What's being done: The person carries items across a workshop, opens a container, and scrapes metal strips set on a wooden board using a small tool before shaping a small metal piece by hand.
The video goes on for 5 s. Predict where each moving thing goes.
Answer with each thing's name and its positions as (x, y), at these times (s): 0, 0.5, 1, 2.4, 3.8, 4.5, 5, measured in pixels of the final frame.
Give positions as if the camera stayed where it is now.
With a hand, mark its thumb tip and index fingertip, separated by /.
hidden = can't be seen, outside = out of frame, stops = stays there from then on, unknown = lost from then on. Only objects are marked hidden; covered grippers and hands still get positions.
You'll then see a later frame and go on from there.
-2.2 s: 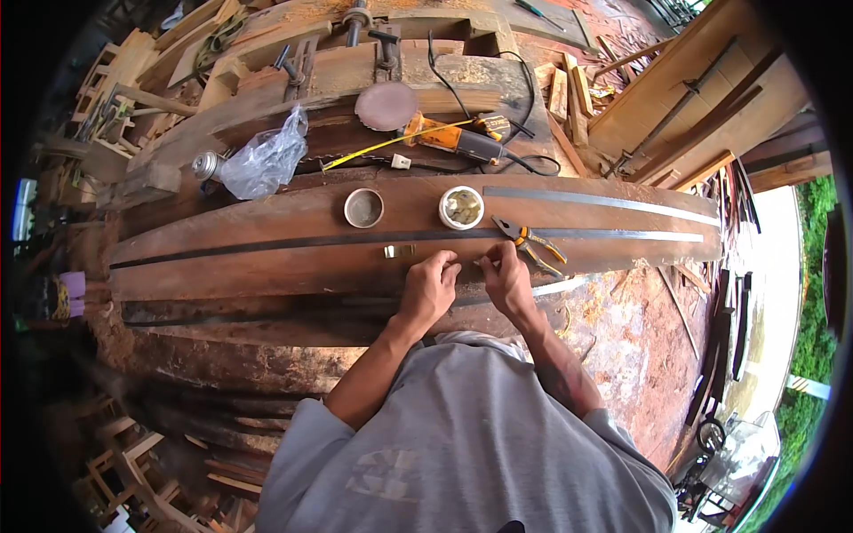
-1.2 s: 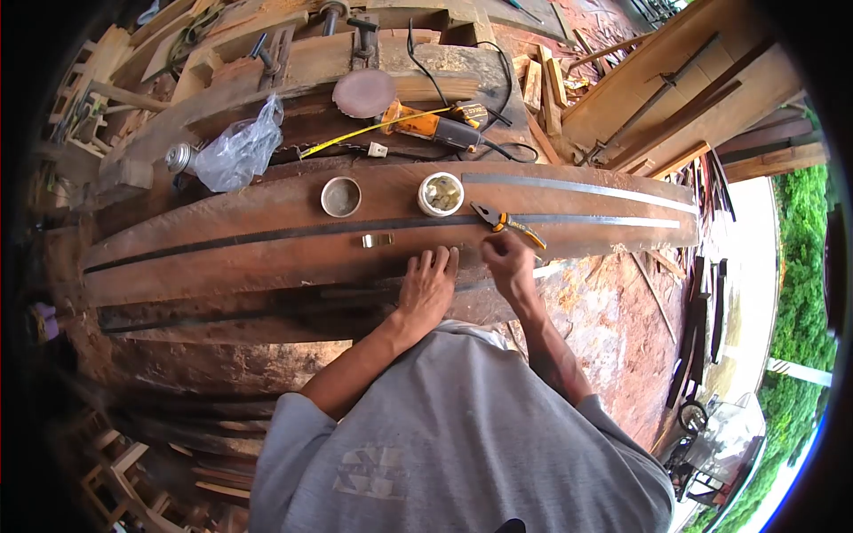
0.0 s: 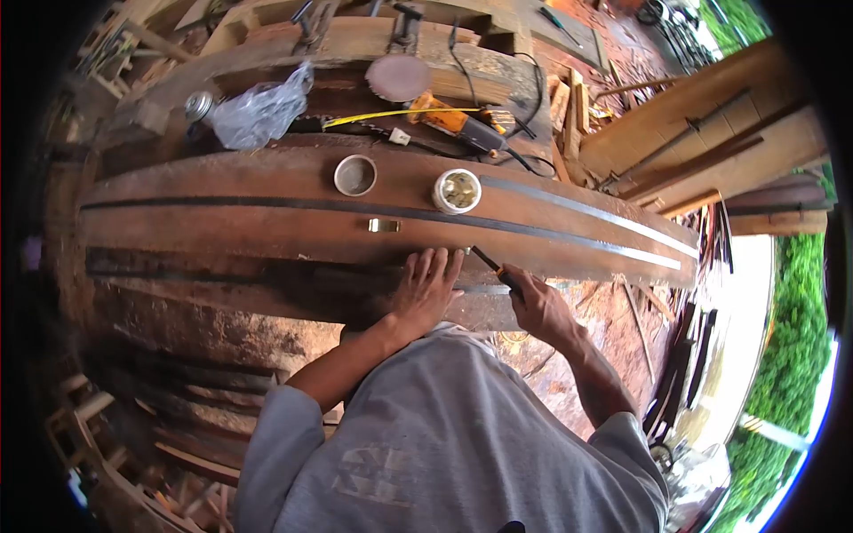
yellow and black handled pliers: (498, 270) (493, 260) (490, 260) (533, 273) (508, 288) (496, 269) (494, 267)
left hand: (457, 290)/(458, 250) (462, 293)/(456, 250) (470, 289)/(457, 254) (481, 272)/(470, 246) (481, 289)/(475, 257) (475, 288)/(465, 254) (474, 287)/(467, 253)
right hand: (515, 291)/(508, 262) (521, 269)/(497, 250) (508, 265)/(493, 253) (534, 296)/(538, 272) (522, 310)/(523, 285) (513, 279)/(503, 262) (514, 277)/(505, 262)

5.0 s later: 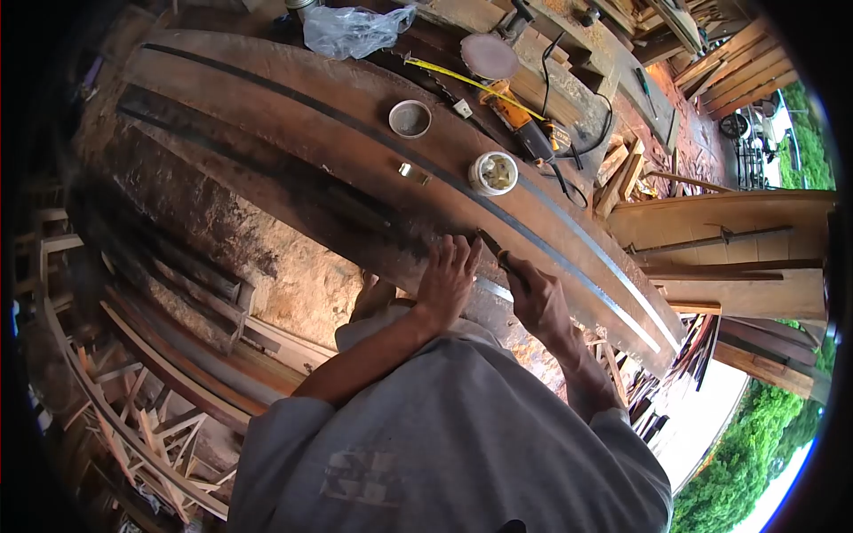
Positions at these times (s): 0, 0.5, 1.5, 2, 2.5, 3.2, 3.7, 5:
yellow and black handled pliers: (500, 255) (499, 253) (503, 265) (500, 258) (511, 279) (511, 257) (504, 255) (502, 255)
left hand: (469, 271)/(478, 235) (469, 269)/(476, 236) (472, 271)/(478, 236) (470, 271)/(477, 237) (483, 216)/(473, 206) (477, 228)/(468, 215) stops
right hand: (513, 272)/(511, 254) (511, 274)/(509, 256) (514, 282)/(513, 266) (512, 279)/(510, 261) (530, 302)/(532, 284) (526, 276)/(526, 259) (520, 271)/(517, 255) (520, 275)/(519, 261)

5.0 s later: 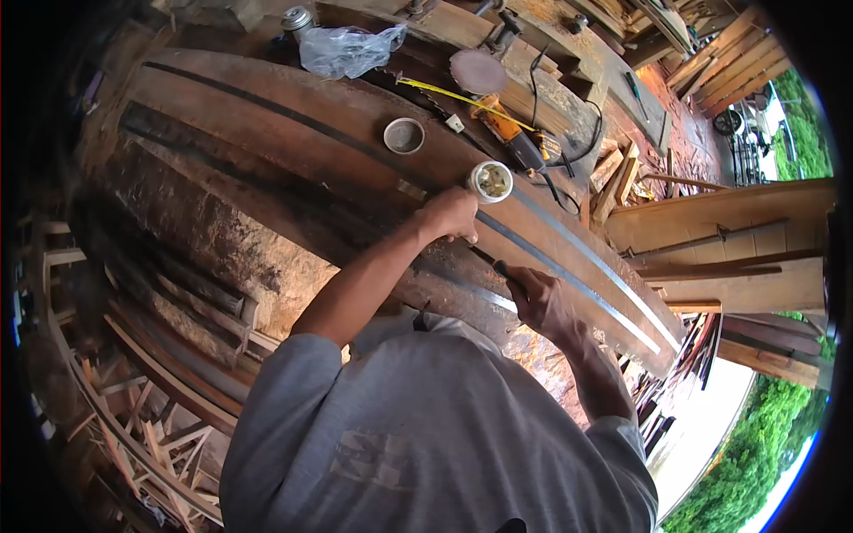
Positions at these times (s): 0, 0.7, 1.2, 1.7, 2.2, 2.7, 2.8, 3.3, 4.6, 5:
yellow and black handled pliers: (496, 264) (542, 272) stops
small brass hinge piece: (411, 191) (411, 191) (411, 191) (411, 191) (367, 202) (327, 213) (328, 214) (371, 226) (417, 238) (395, 234)
thin metal pin: hidden hidden hidden (315, 157) (327, 187) stops
left hand: (470, 237)/(460, 228) (475, 246)/(472, 237) (409, 209)/(407, 195) (329, 150)/(328, 142) (376, 199)/(374, 184) (326, 188)/(329, 190) (328, 187)/(332, 189) (380, 202)/(382, 202) (418, 224)/(425, 214) (412, 216)/(413, 193)
right hand: (513, 282)/(512, 269) (561, 281)/(564, 272) (528, 295)/(535, 286) (443, 215)/(449, 220) (394, 206)/(396, 205) (367, 178)/(370, 172) (368, 179)/(373, 171) (447, 180)/(450, 176) (437, 230)/(429, 229) (442, 232)/(428, 229)

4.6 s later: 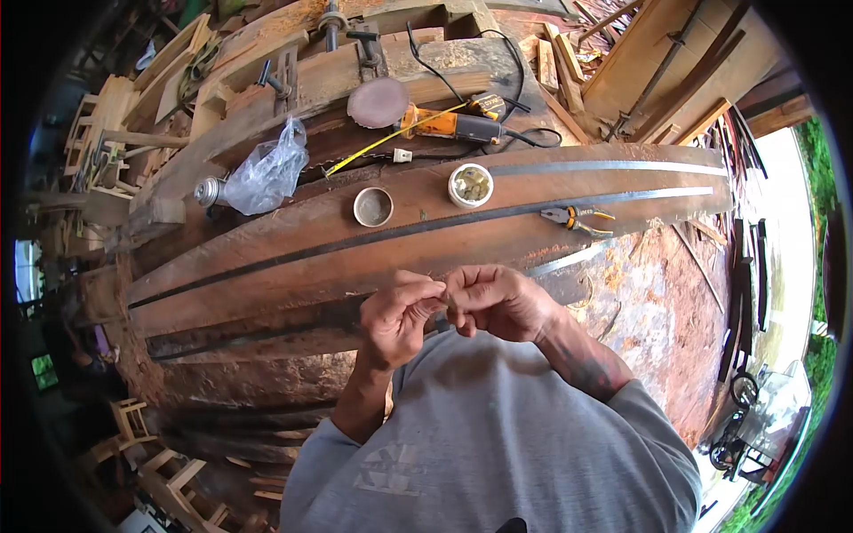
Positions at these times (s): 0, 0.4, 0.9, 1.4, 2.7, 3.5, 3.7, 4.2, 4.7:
small brass hinge piece: (448, 300) (429, 312) (439, 304) (421, 300) (434, 285) (435, 285) (437, 285) (454, 297) (457, 307)
left hand: (439, 293)/(438, 285) (429, 297)/(415, 278) (434, 309)/(433, 288) (418, 294)/(415, 276) (425, 290)/(432, 274) (425, 291)/(431, 278) (428, 287)/(433, 277) (440, 302)/(441, 292) (440, 307)/(440, 299)
right hand: (457, 290)/(450, 293) (462, 290)/(449, 291) (454, 287)/(449, 298) (436, 316)/(432, 295) (452, 289)/(446, 276) (452, 290)/(446, 281) (454, 289)/(449, 278) (464, 292)/(463, 287) (465, 302)/(463, 292)

